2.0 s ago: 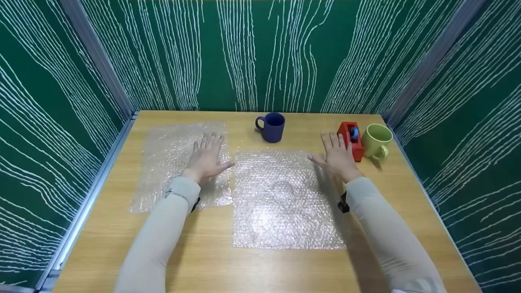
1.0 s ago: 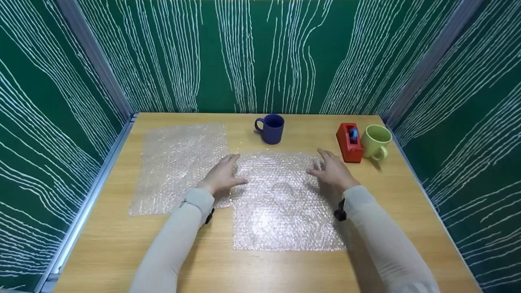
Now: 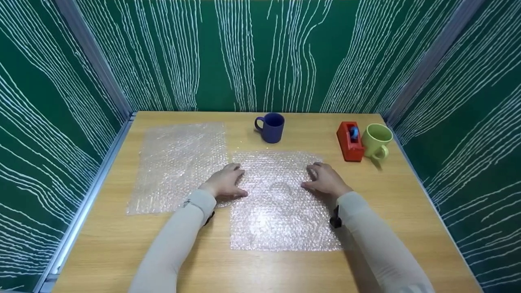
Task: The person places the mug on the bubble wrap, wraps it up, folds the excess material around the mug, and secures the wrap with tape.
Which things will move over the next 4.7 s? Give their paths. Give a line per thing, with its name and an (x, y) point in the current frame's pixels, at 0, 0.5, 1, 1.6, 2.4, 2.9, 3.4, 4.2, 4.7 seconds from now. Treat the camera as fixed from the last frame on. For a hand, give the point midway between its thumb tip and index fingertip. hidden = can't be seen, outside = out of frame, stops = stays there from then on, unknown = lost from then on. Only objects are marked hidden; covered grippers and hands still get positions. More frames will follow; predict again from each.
right hand: (315, 174) (309, 160) (301, 145) (295, 130) (292, 120) (289, 120) (286, 120) (286, 121) (293, 125)

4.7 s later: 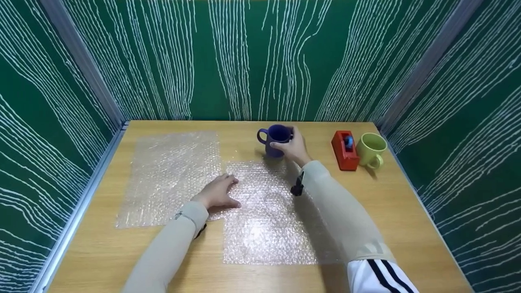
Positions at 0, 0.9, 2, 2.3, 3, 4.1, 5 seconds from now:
dark blue mug: (277, 141) (280, 153) (280, 178) (283, 185) (284, 191) stops
left hand: (251, 192) (251, 192) (251, 193) (251, 192) (251, 192) (245, 166) (248, 156)
right hand: (288, 134) (291, 148) (293, 173) (295, 179) (296, 187) stops

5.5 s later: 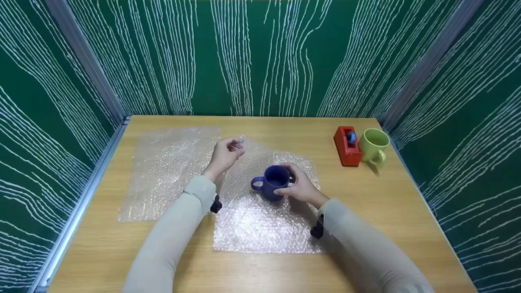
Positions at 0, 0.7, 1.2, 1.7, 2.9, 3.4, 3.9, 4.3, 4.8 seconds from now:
dark blue mug: (275, 182) (264, 176) stops
left hand: (254, 146) (267, 155) (272, 164) (275, 173) (272, 159) (273, 164) (272, 164) stops
right hand: (286, 177) (276, 170) (281, 163) (282, 165) (284, 179) (287, 178) (287, 175) (286, 174) (293, 179)

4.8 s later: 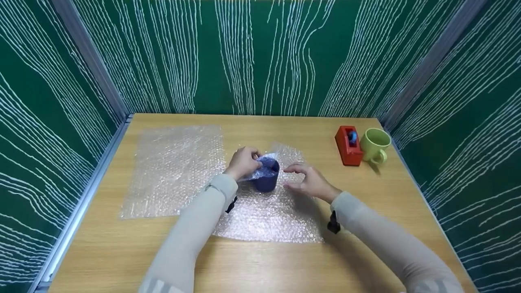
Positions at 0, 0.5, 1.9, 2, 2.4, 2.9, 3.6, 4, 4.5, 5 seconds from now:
clear bubble wrap sheet: (265, 195) (265, 194) (265, 194) (265, 194) (265, 194) (264, 193) (261, 192) (258, 190) stops
right hand: (295, 177) (302, 197) (313, 220) (312, 219) (310, 209) (309, 192) (296, 176) (289, 168) (284, 164) (281, 162)

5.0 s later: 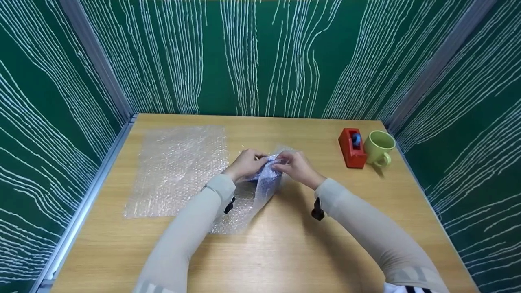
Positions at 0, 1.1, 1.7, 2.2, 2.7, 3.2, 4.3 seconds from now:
left hand: (280, 158) (273, 168) (268, 162) (270, 155) (274, 159) stops
right hand: (284, 164) (284, 158) (285, 163) (277, 176) (276, 177) (277, 179) (292, 170)

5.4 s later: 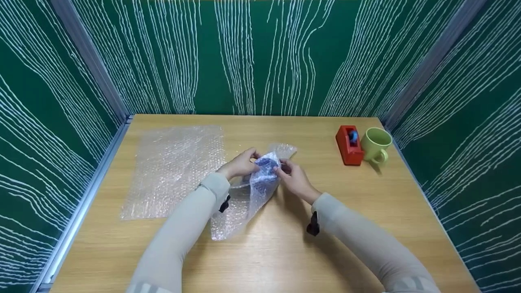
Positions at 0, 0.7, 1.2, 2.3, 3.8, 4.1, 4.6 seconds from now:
right hand: (286, 162) (281, 161) (282, 161) (283, 161) (291, 145) (290, 145) (284, 151)

